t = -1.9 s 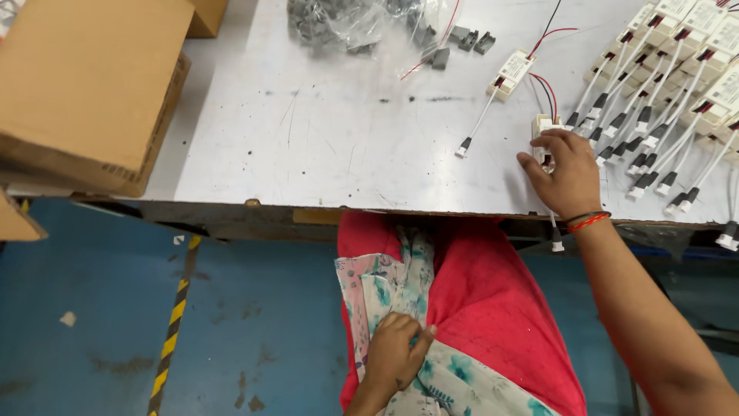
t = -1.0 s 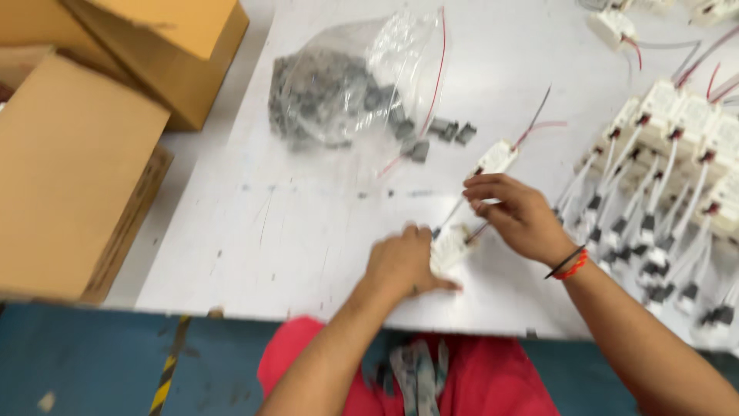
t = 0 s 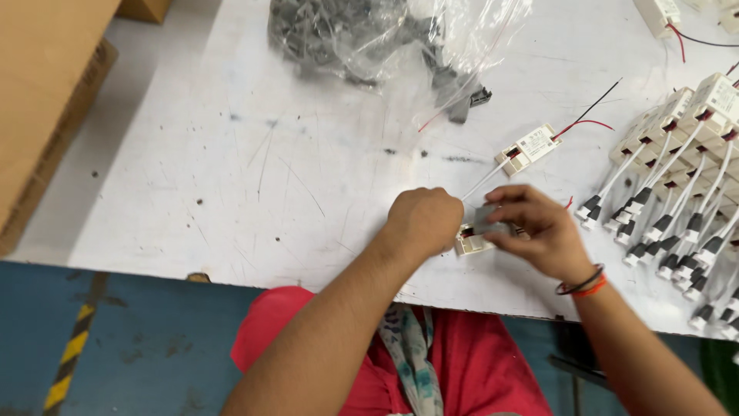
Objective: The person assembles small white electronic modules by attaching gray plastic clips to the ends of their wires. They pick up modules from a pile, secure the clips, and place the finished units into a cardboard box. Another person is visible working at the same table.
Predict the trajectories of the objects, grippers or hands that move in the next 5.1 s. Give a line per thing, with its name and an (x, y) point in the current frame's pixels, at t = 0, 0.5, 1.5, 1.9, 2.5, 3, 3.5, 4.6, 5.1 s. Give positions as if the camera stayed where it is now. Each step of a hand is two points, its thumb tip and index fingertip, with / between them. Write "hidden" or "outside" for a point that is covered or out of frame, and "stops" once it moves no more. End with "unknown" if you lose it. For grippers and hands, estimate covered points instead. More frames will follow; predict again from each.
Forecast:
white electronic module with wires: (483, 237) (512, 231) (506, 228) (514, 239) (510, 237) (510, 237) (510, 237) (483, 232) (466, 225)
gray plastic clip: (490, 220) (534, 210) (487, 226) (495, 241) (493, 240) (493, 240) (493, 240) (473, 237) hidden
left hand: (440, 231)/(440, 227) (509, 221)/(499, 206) (437, 216)/(443, 215) (459, 231)/(458, 228) (415, 208)/(419, 210) (414, 206)/(417, 211) (439, 225)/(426, 220) (468, 254)/(456, 222) (451, 241)/(452, 214)
right hand: (491, 237)/(487, 217) (531, 221)/(548, 212) (494, 247)/(489, 212) (506, 267)/(496, 233) (553, 168)/(524, 191) (600, 142)/(558, 192) (516, 206)/(512, 185) (476, 239)/(472, 214) (470, 109)/(472, 87)

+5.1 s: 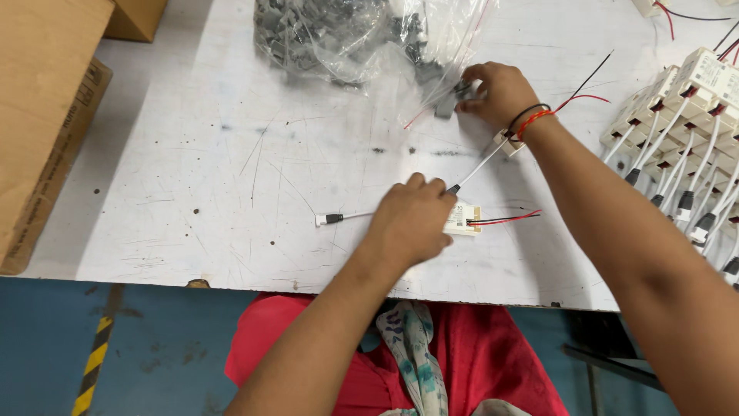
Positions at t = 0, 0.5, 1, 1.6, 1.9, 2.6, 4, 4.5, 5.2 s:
white electronic module with wires: (457, 217) (475, 238) (475, 238) (468, 247) (467, 246) (459, 247) (487, 234) (491, 242) (506, 236)
gray plastic clip: (465, 90) (444, 101) (520, 137) (531, 210) (507, 219) (508, 219) (518, 224) (503, 234) (512, 244)
gray plastic clip: (445, 106) (424, 139) stops
left hand: (445, 235)/(445, 207) (446, 240)/(450, 232) (456, 259)/(454, 233) (452, 263)/(453, 234) (454, 266)/(454, 234) (448, 272)/(450, 236) (475, 257)/(464, 232) (486, 252)/(467, 239) (503, 249)/(503, 229)
right hand: (458, 102)/(460, 80) (447, 114)/(452, 93) (519, 151)/(524, 146) (544, 219)/(547, 207) (514, 232)/(524, 198) (522, 217)/(526, 215) (518, 247)/(520, 228) (509, 262)/(501, 225) (513, 246)/(517, 221)

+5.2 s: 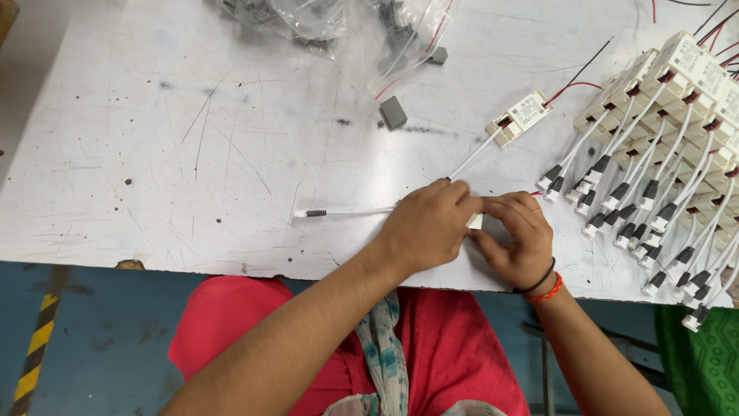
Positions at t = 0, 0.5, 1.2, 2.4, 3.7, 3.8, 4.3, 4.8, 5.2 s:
white electronic module with wires: (471, 220) (476, 236) (474, 233) (236, 148) (221, 151) stops
white electronic module with wires: (518, 118) (518, 118) (518, 118) (471, 153) (448, 200) (449, 199) (464, 212) (472, 219) (460, 214)
gray plastic clip: (477, 229) (484, 235) (484, 243) (253, 138) stops
gray plastic clip: (393, 112) (393, 112) (393, 112) (393, 112) (469, 197) (471, 198) (478, 201) (477, 206) (476, 210)
left hand: (467, 232)/(469, 212) (467, 239)/(478, 220) (477, 250)/(476, 219) (228, 121)/(225, 85) (430, 213)/(449, 185) (431, 212)/(448, 184) (455, 214)/(453, 192) (475, 230)/(475, 203) (461, 232)/(451, 194)
right hand: (478, 230)/(483, 204) (487, 250)/(493, 212) (487, 250)/(487, 220) (449, 179)/(462, 148) (473, 218)/(472, 190) (472, 219)/(472, 192) (475, 229)/(482, 193) (484, 228)/(487, 201) (475, 236)/(481, 210)

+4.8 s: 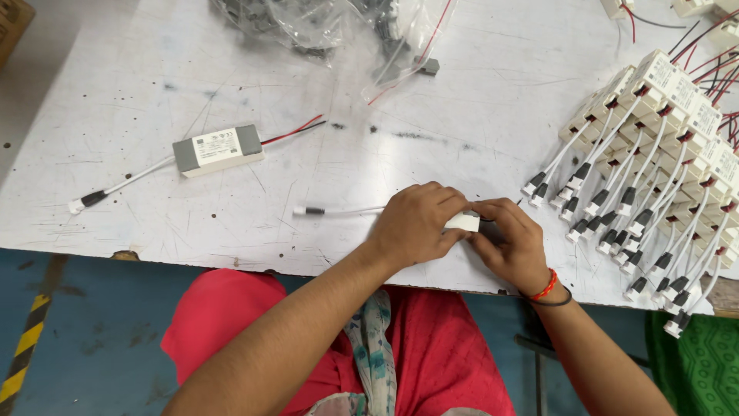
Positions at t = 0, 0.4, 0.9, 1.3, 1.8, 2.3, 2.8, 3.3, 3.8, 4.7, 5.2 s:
white electronic module with wires: (218, 150) (218, 150) (218, 150) (218, 150) (201, 147) (380, 235) (403, 227) (448, 162) (427, 168) (132, 89) (132, 89)
gray plastic clip: (248, 140) (248, 140) (248, 140) (248, 140) (320, 175) (406, 217) (432, 201) (460, 142) (444, 149) (145, 61) (145, 61)
gray plastic clip: (464, 209) (463, 214) (472, 234) (476, 238) (485, 217) stops
clear plastic bag of gray clips: (333, 29) (333, 29) (333, 29) (333, 29) (333, 29) (333, 29) (333, 29) (333, 29) (333, 29) outside outside
left hand: (463, 234)/(464, 208) (450, 236)/(441, 199) (466, 245)/(466, 210) (469, 243)/(468, 216) (287, 140)/(279, 104) (384, 239)/(392, 215) (434, 213)/(427, 205) (465, 163)/(440, 151) (457, 168)/(427, 157) (343, 159)/(346, 136) (385, 205)/(378, 160)
right hand: (473, 232)/(475, 206) (463, 240)/(469, 215) (477, 244)/(475, 212) (484, 241)/(480, 219) (496, 217)/(498, 207) (416, 238)/(423, 195) (483, 195)/(460, 184) (573, 86)/(514, 126) (536, 92)/(482, 126) (448, 56)/(460, 51) outside

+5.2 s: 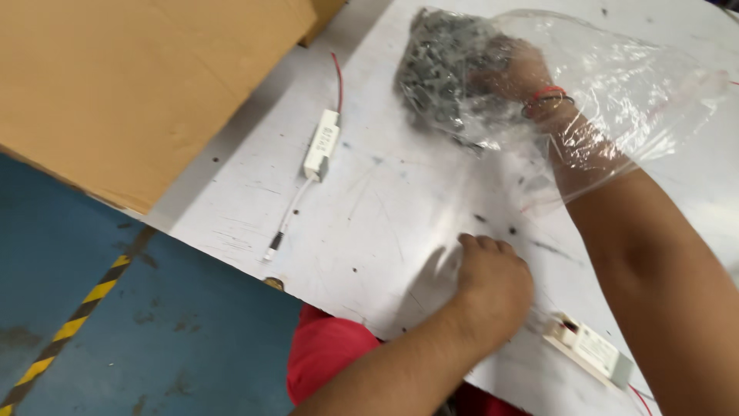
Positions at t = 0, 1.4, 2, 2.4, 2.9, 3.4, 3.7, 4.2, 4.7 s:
white electronic module with wires: (589, 350) (589, 350) (589, 350) (585, 352) (573, 354) (584, 366) stops
gray plastic clip: (621, 370) (621, 370) (621, 370) (615, 371) (608, 360) (625, 375) (625, 375) hidden hidden
gray plastic clip: hidden hidden hidden hidden (584, 278) (596, 307) (605, 313) (600, 327) (627, 334)
handful of gray plastic clips: hidden hidden (590, 152) (590, 250) (580, 252) stops
clear plastic bag of gray clips: (537, 98) (507, 85) (519, 100) (526, 151) stops
left hand: (500, 311)/(500, 262) (512, 289)/(507, 269) (491, 259)/(485, 250) (536, 326)/(548, 290) (506, 334)/(520, 324) (607, 337)/(624, 288) (598, 313)/(594, 286) (622, 324)/(604, 298) (619, 343)/(617, 307)
right hand: (464, 62)/(459, 48) (445, 67)/(427, 53) (564, 158)/(569, 132) (594, 270)/(613, 230) (576, 286)/(595, 275) (621, 305)/(600, 297) (621, 332)/(630, 296) (600, 346)/(613, 342) (615, 364)/(643, 347)

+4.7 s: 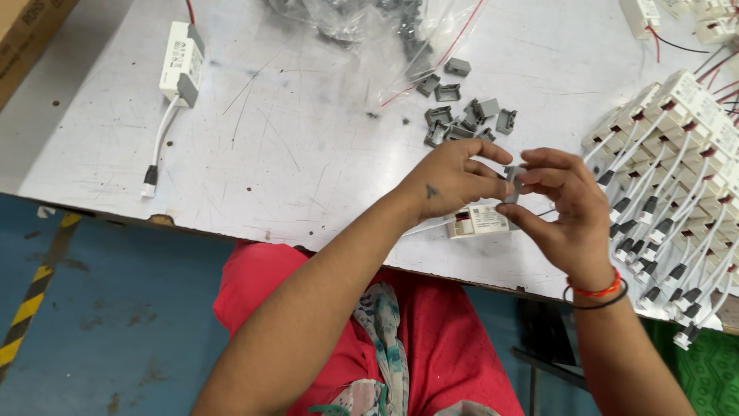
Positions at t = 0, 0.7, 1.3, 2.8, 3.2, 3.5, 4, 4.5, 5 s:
white electronic module with wires: (482, 221) (487, 223) (485, 224) (495, 225) (498, 237) (490, 227) (505, 236) (503, 219) (490, 212)
gray plastic clip: (513, 184) (469, 219) (467, 220) (498, 233) (507, 230) (482, 210) (508, 226) (499, 216) (491, 208)
left hand: (505, 191)/(506, 166) (428, 208)/(432, 206) (452, 229)/(432, 212) (481, 237)/(481, 217) (483, 243)/(509, 196) (476, 239)/(468, 208) (495, 251)/(498, 225) (493, 233)/(499, 214) (477, 224)/(484, 188)
right hand: (506, 212)/(524, 189) (472, 243)/(471, 212) (471, 242)/(470, 216) (494, 236)/(501, 211) (510, 209)/(488, 201) (499, 215)/(489, 203) (540, 232)/(510, 219) (556, 193)/(509, 211) (511, 203)/(492, 195)

